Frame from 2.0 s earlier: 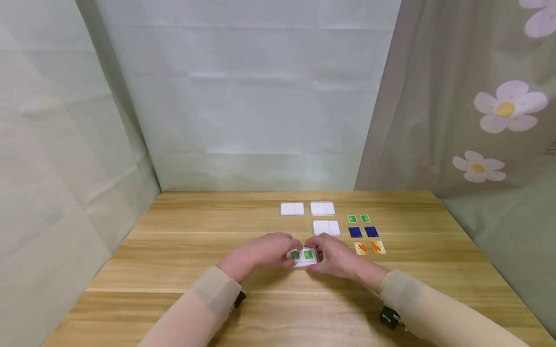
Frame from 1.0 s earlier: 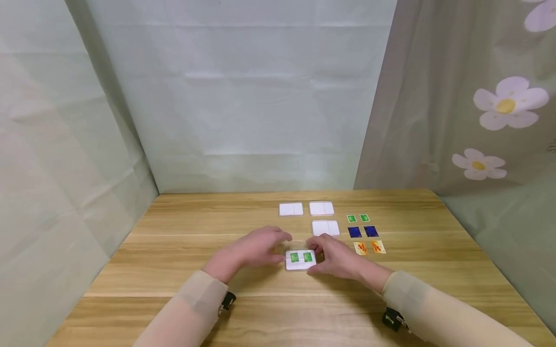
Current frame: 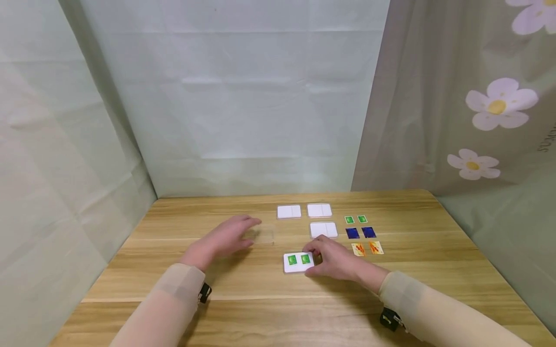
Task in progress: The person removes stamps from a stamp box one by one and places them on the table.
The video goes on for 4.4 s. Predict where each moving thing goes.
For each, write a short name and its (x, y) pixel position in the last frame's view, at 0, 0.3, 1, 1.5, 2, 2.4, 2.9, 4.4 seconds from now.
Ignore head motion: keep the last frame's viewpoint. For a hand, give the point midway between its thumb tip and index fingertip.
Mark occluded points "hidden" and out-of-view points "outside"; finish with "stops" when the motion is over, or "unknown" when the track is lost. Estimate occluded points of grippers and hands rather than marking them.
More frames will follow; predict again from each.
left hand: (247, 232) (244, 233) (243, 237) (248, 237) (269, 245) (280, 256) (284, 262) (280, 265)

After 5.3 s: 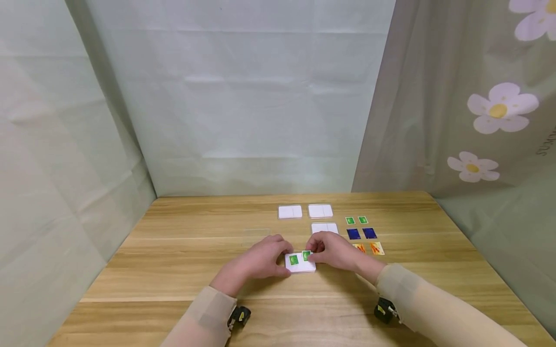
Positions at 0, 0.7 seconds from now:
green stamp: (307, 255) (316, 246)
right hand: (299, 257) (309, 245)

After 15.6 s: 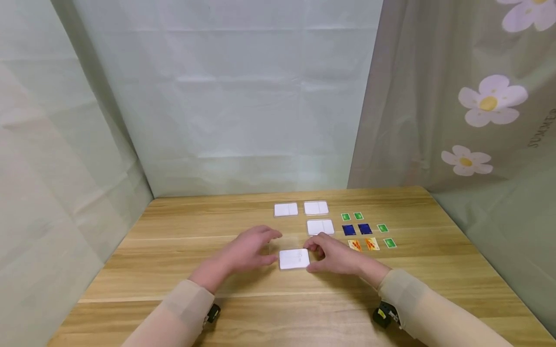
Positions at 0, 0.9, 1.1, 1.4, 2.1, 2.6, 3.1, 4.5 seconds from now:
clear plastic box lid: (286, 245) (294, 256) (294, 257) (293, 257) (293, 257) (294, 256) (293, 256) (287, 233)
white stamp box base: (295, 258) (294, 258) (294, 258) (293, 258) (294, 258) (294, 257) (294, 257) (287, 234)
left hand: (269, 247) (279, 258) (279, 259) (279, 260) (279, 260) (275, 264) (275, 277) (271, 255)
right hand: (296, 261) (296, 261) (296, 261) (294, 260) (293, 259) (297, 259) (297, 273) (289, 252)

